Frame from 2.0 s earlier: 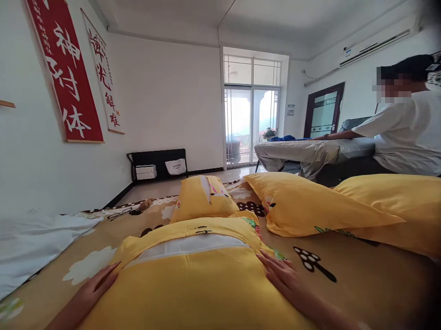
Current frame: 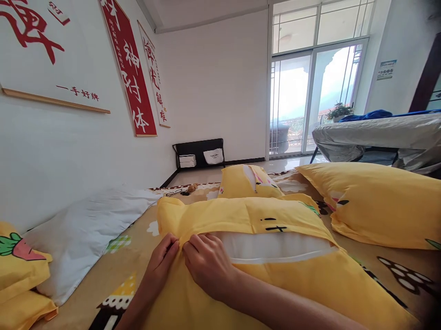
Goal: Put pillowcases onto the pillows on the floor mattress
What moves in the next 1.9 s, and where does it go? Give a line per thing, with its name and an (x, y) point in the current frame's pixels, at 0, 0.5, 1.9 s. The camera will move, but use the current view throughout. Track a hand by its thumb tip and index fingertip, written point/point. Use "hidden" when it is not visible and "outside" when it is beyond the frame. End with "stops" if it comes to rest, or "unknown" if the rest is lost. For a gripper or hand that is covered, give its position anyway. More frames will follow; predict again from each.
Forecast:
left hand: (180, 240)/(176, 253) (181, 242)/(178, 253) (165, 232)/(161, 246)
right hand: (188, 250)/(189, 258) (191, 246)/(191, 253) (233, 240)/(233, 249)

